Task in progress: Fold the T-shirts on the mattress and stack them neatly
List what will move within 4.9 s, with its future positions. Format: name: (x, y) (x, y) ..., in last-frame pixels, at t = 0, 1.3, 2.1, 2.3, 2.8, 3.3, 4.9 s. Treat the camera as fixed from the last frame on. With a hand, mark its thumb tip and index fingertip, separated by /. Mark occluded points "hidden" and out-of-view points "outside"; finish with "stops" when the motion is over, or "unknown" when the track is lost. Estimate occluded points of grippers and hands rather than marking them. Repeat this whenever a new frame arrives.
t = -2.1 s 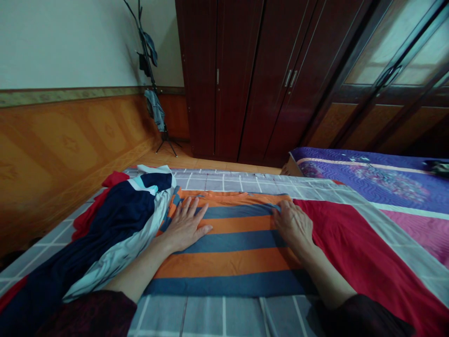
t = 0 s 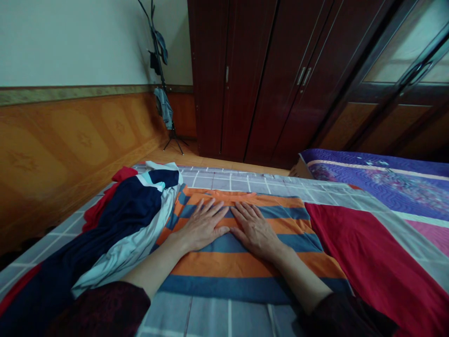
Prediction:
orange and blue striped T-shirt: (243, 238) (243, 238) (243, 238) (243, 238) (243, 238) (243, 238) (255, 267)
left hand: (227, 228)/(227, 208) (214, 214)/(210, 197) (206, 234)/(203, 212) (224, 258)/(228, 231) (205, 261)/(205, 231) (193, 255)/(192, 228) (208, 336)/(221, 312)
right hand: (233, 227)/(233, 207) (240, 219)/(244, 201) (245, 218)/(246, 204) (223, 240)/(217, 219) (246, 247)/(246, 223) (360, 325)/(352, 291) (378, 298)/(375, 295)

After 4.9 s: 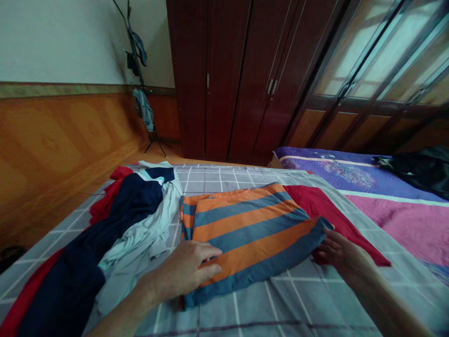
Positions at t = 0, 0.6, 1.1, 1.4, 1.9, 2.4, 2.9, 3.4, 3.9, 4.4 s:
orange and blue striped T-shirt: (246, 231) (220, 225) (218, 232) (218, 233) (216, 234) (220, 254) (218, 250) (219, 242) stops
left hand: (220, 266)/(226, 255) (184, 206)/(198, 216) (197, 239)/(194, 211) (194, 270)/(184, 230) (193, 283)/(175, 244) (182, 292)/(182, 256) (182, 211)/(182, 214) (182, 206)/(182, 210) (186, 206)/(186, 204) (198, 213)/(202, 203)
right hand: (320, 233)/(318, 232) (213, 243)/(200, 245) (224, 281)/(214, 276) (242, 272)/(238, 279) (271, 272)/(261, 277) unknown

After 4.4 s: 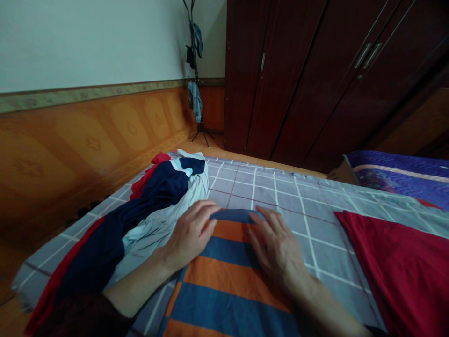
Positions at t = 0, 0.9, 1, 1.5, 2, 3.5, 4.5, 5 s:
orange and blue striped T-shirt: (230, 268) (230, 282) stops
left hand: (213, 222)/(221, 210) (244, 291)/(235, 225) (244, 302)/(235, 232) (211, 331)/(217, 270) outside outside outside outside/(297, 318)
right hand: (252, 232)/(250, 216) (235, 253)/(235, 223) (234, 255)/(234, 226) (239, 249)/(244, 220) (240, 248)/(244, 221) (240, 248)/(244, 221) (246, 242)/(245, 221) (248, 239)/(245, 221)

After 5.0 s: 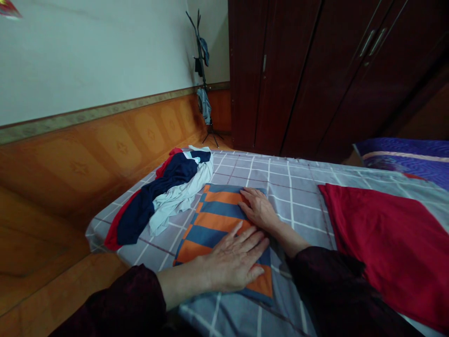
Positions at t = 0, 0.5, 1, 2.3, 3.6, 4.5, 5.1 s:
left hand: (266, 271)/(270, 241) (261, 268)/(258, 235) (266, 284)/(271, 248) (275, 312)/(283, 273) (231, 258)/(228, 221) (243, 224)/(234, 195) (236, 203)/(231, 186)
right hand: (241, 202)/(240, 191) (242, 201)/(240, 192) (243, 199)/(241, 192) (242, 200)/(240, 192) (245, 199)/(241, 192) (233, 211)/(232, 194) (238, 203)/(243, 188)

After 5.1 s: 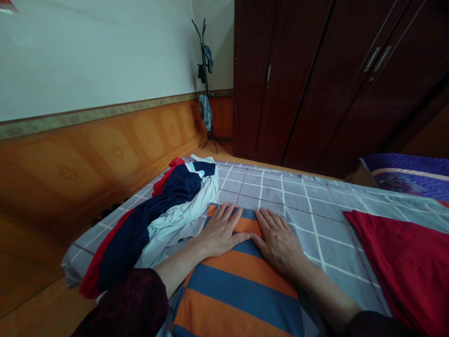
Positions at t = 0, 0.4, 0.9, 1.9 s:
left hand: (250, 236)/(241, 210) (247, 238)/(241, 210) (244, 231)/(234, 206) (242, 230)/(233, 204)

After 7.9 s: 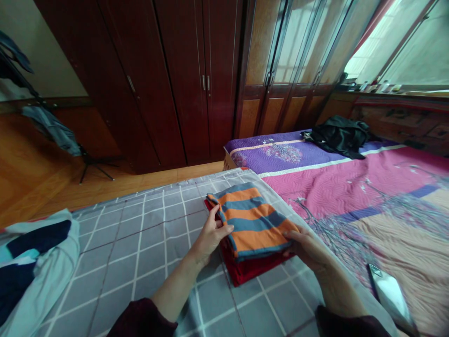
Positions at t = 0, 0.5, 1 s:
left hand: (235, 225)/(220, 207) (240, 240)/(231, 216) (242, 245)/(232, 218)

